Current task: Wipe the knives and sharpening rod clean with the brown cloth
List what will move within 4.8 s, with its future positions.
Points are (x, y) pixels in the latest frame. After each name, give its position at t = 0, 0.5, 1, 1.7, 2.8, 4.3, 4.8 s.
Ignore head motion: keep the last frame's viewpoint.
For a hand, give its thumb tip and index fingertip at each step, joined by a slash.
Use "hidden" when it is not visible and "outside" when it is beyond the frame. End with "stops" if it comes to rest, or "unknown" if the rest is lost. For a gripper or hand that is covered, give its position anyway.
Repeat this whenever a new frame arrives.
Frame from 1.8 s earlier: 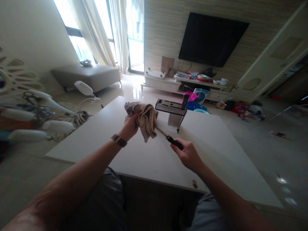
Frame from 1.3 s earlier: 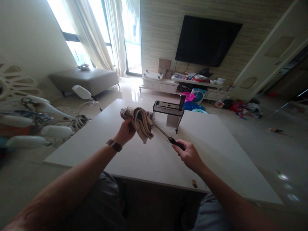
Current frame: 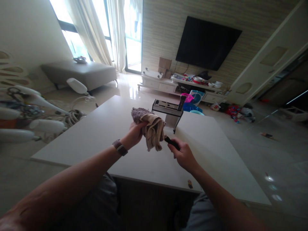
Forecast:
brown cloth: (151, 127) (145, 123) (139, 119) (157, 132) hidden (151, 128) (152, 128)

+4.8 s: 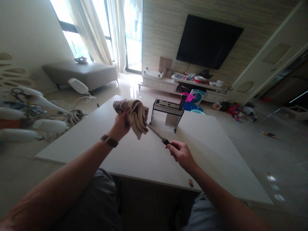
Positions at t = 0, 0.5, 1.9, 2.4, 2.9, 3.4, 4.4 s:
brown cloth: (153, 128) (153, 129) hidden (161, 138) (144, 120) (143, 123) (146, 123)

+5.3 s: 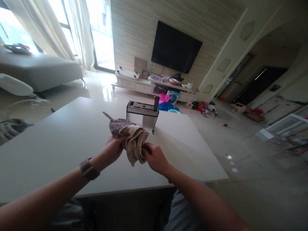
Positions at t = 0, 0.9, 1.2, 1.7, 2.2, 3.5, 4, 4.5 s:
brown cloth: (131, 139) (116, 128) (132, 139) (109, 122) hidden (137, 154) hidden hidden
black-handled sharpening rod: (129, 135) (132, 136) (130, 134) (132, 136) (138, 131) (132, 162) (144, 151) (153, 142)
left hand: (132, 135)/(129, 127) (116, 123)/(114, 118) (132, 135)/(130, 129) (110, 117)/(107, 110) unknown
right hand: (142, 149)/(138, 151) (142, 147)/(141, 149) (141, 148)/(138, 149) (142, 147)/(141, 148) (146, 143)/(146, 145) (142, 156)/(139, 151) unknown

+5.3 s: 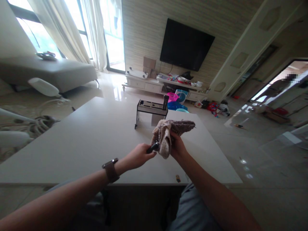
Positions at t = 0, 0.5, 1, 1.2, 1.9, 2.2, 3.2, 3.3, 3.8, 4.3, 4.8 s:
brown cloth: (169, 133) (187, 128) (162, 135) (162, 136) (177, 129) (162, 135) (164, 135) (163, 135) (164, 135) (164, 136) (181, 128)
left hand: (157, 153)/(150, 158) (157, 149)/(147, 156) (153, 148)/(151, 153) (153, 149)/(153, 152) (155, 147)/(149, 153) (153, 149)/(152, 153) (155, 150)/(154, 153) (155, 150)/(154, 153) (156, 150)/(154, 154) (156, 150)/(154, 154) (156, 150)/(151, 156)
right hand: (168, 130)/(165, 129) (188, 121)/(182, 119) (161, 136)/(162, 131) (160, 136)/(161, 132) (175, 127)/(174, 125) (158, 140)/(160, 132) (160, 137)/(162, 132) (160, 137)/(162, 132) (161, 137)/(162, 132) (161, 137)/(162, 132) (178, 125)/(178, 124)

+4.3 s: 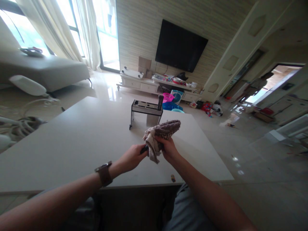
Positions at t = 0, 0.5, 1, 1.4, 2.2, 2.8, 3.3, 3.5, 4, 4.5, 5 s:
brown cloth: (158, 136) (175, 128) (167, 131) (157, 136) (167, 130) (176, 128) (171, 130) (170, 130) (157, 135) (169, 129) (179, 126)
left hand: (150, 151)/(149, 155) (151, 151)/(145, 157) (149, 149)/(144, 155) (148, 149)/(147, 154) (151, 148)/(146, 154) (149, 151)/(144, 156) (150, 151)/(144, 156) (149, 150)/(143, 156) (149, 150)/(147, 154) (150, 149)/(145, 155) (147, 144)/(141, 152)
right hand: (155, 138)/(157, 133) (172, 125)/(173, 124) (164, 131)/(164, 128) (153, 140)/(154, 134) (163, 130)/(165, 127) (173, 126)/(173, 125) (169, 128)/(169, 127) (167, 129)/(167, 129) (151, 142)/(153, 135) (165, 131)/(167, 126) (179, 126)/(178, 123)

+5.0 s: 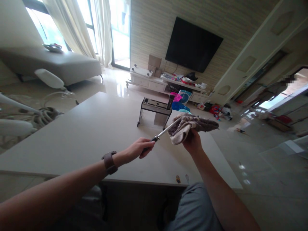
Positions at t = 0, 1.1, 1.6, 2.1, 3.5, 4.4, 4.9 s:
brown cloth: (189, 127) (172, 136) (172, 136) (171, 134) (179, 133) (164, 139) (174, 134)
black-handled sharpening rod: (164, 132) (166, 132) (167, 131) (168, 131) (167, 138) stops
right hand: (189, 127)/(188, 124) (179, 134)/(172, 132) (189, 129)/(175, 128) (178, 137)/(172, 134) (183, 128)/(182, 126) (164, 139)/(165, 133) (174, 131)/(176, 128)

